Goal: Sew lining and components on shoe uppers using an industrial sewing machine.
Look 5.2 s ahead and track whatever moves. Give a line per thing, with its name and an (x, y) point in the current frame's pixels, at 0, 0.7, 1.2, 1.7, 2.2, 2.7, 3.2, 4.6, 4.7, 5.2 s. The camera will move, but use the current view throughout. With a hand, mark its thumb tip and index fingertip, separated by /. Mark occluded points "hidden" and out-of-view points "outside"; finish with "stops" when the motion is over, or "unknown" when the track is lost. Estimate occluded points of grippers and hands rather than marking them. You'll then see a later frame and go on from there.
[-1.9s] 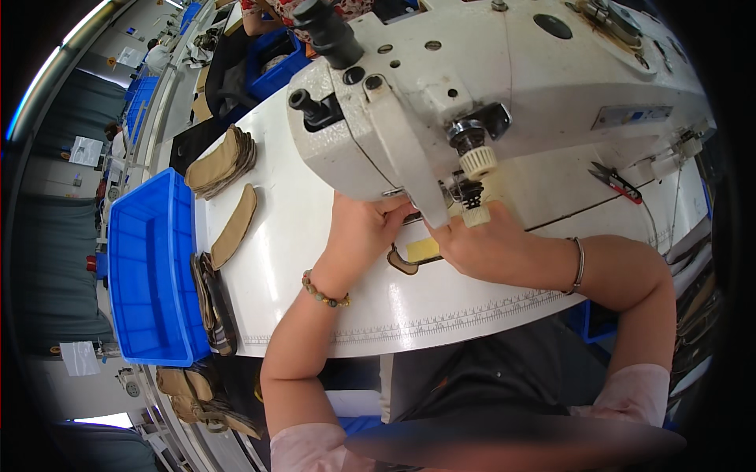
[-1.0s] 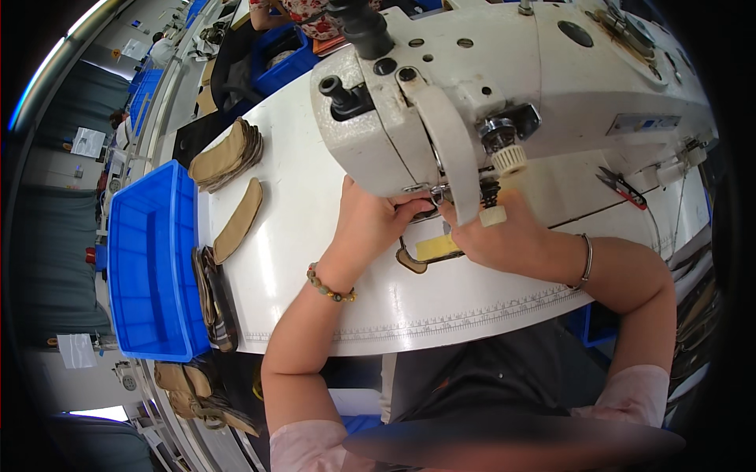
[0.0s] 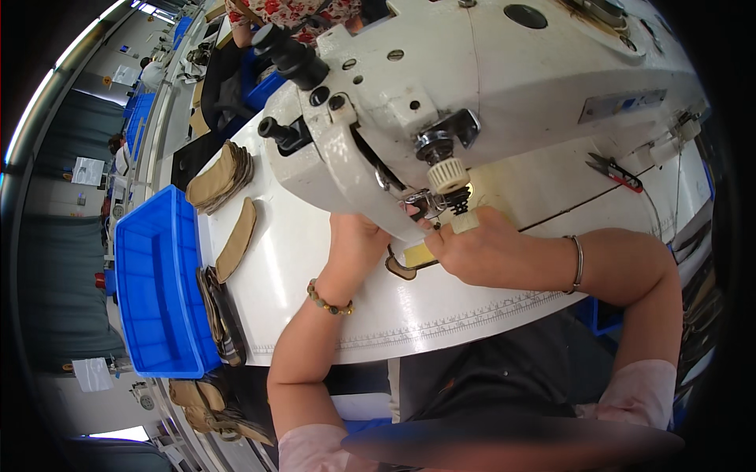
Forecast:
plaid shoe upper with tan lining: (416, 221) (416, 220) (390, 218) (365, 216) (339, 215) (339, 218) (345, 224) (370, 235) (370, 235) (363, 237)
left hand: (408, 210)/(392, 218) (408, 210)/(396, 212) (406, 205)/(396, 207) (406, 203)/(394, 204) (408, 204)/(396, 197) (404, 201)/(403, 185) (401, 198)/(397, 185) (395, 234)/(409, 211) stops
right hand: (449, 251)/(454, 248) (448, 239)/(455, 235) (452, 243)/(457, 239) (449, 242)/(454, 240) (452, 247)/(458, 244) (448, 243)/(447, 234) (449, 244)/(449, 237) (443, 252)/(443, 249) (442, 252)/(443, 248) (448, 255)/(452, 251)

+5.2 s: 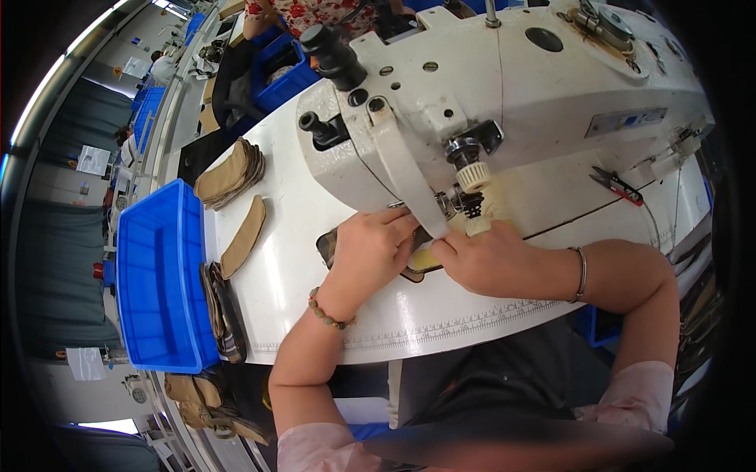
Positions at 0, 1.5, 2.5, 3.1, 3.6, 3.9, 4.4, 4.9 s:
plaid shoe upper with tan lining: (372, 240) (368, 238) (388, 266) (402, 268) (405, 270) (407, 272) (406, 276) (415, 276)
left hand: (403, 234)/(420, 219) (409, 238)/(429, 220) (382, 228)/(405, 210) (401, 244)/(422, 221) (409, 236)/(425, 215) (412, 236)/(426, 216) (413, 235)/(424, 216) (410, 231)/(415, 214)

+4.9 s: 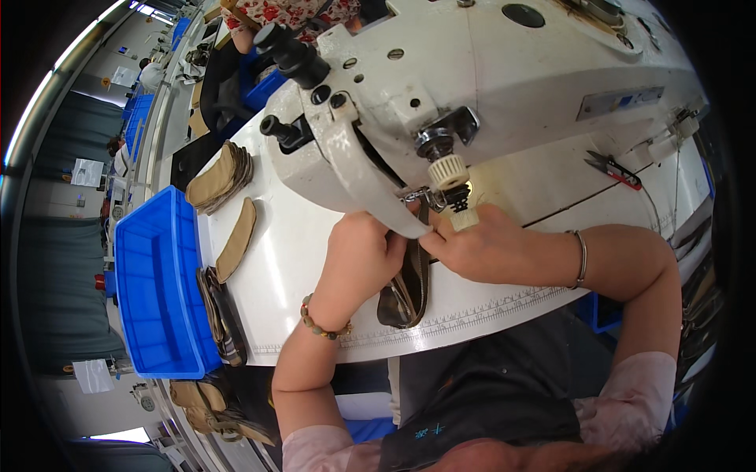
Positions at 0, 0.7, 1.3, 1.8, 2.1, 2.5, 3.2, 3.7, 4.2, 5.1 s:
plaid shoe upper with tan lining: (409, 271) (417, 274) (420, 275) (422, 272) (421, 264) (426, 243) (421, 239) (414, 221) (412, 215) (419, 235)
left hand: (401, 226)/(406, 209) (414, 244)/(426, 233) (419, 253)/(434, 229) (425, 251)/(431, 236) (421, 236)/(424, 225) (425, 265)/(436, 251) (419, 238)/(426, 228) (417, 271)/(435, 239) (415, 264)/(426, 250) (424, 234)/(430, 227)
right hand: (444, 245)/(450, 243) (450, 281)/(442, 262) (452, 283)/(460, 277) (458, 286)/(451, 261) (456, 274)/(447, 246) (467, 300)/(461, 272) (461, 278)/(454, 253) (455, 272)/(450, 247) (460, 274)/(456, 248) (453, 265)/(447, 247)

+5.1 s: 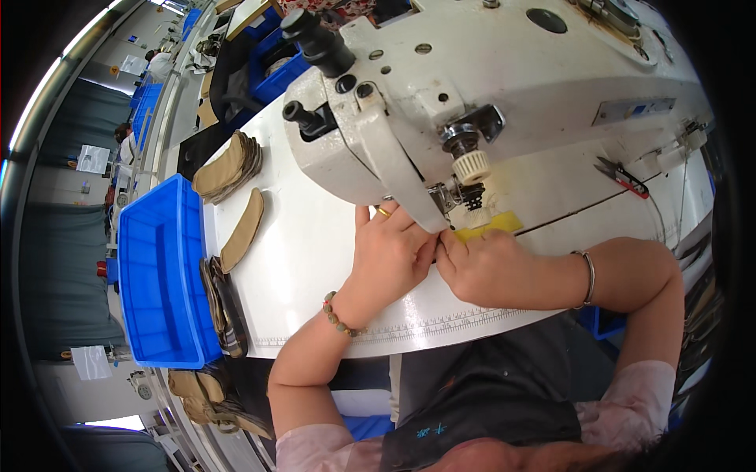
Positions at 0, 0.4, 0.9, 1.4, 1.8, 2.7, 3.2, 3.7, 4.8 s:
plaid shoe upper with tan lining: (428, 234) (417, 223) (413, 232) (417, 227) (418, 230) (414, 221) (387, 198) (411, 210) (399, 205)
left hand: (432, 233)/(439, 226) (417, 225)/(423, 211) (398, 224)/(427, 211) (403, 218)/(427, 208) (399, 229)/(428, 213) (405, 230)/(416, 208) (406, 225)/(412, 205) (408, 231)/(416, 216) (403, 227)/(422, 209)
right hand: (460, 265)/(455, 247) (455, 254)/(460, 249) (456, 260)/(439, 236) (454, 260)/(449, 245) (454, 261)/(447, 245) (452, 237)/(439, 220) (445, 208)/(466, 209) (462, 230)/(448, 212) (467, 239)/(468, 233)

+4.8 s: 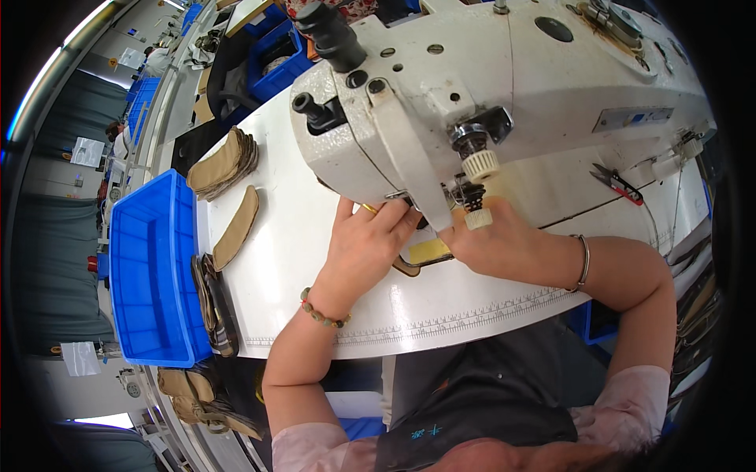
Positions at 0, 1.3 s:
plaid shoe upper with tan lining: (396, 205) (357, 213)
right hand: (463, 240)/(463, 235) (462, 237)/(443, 216)

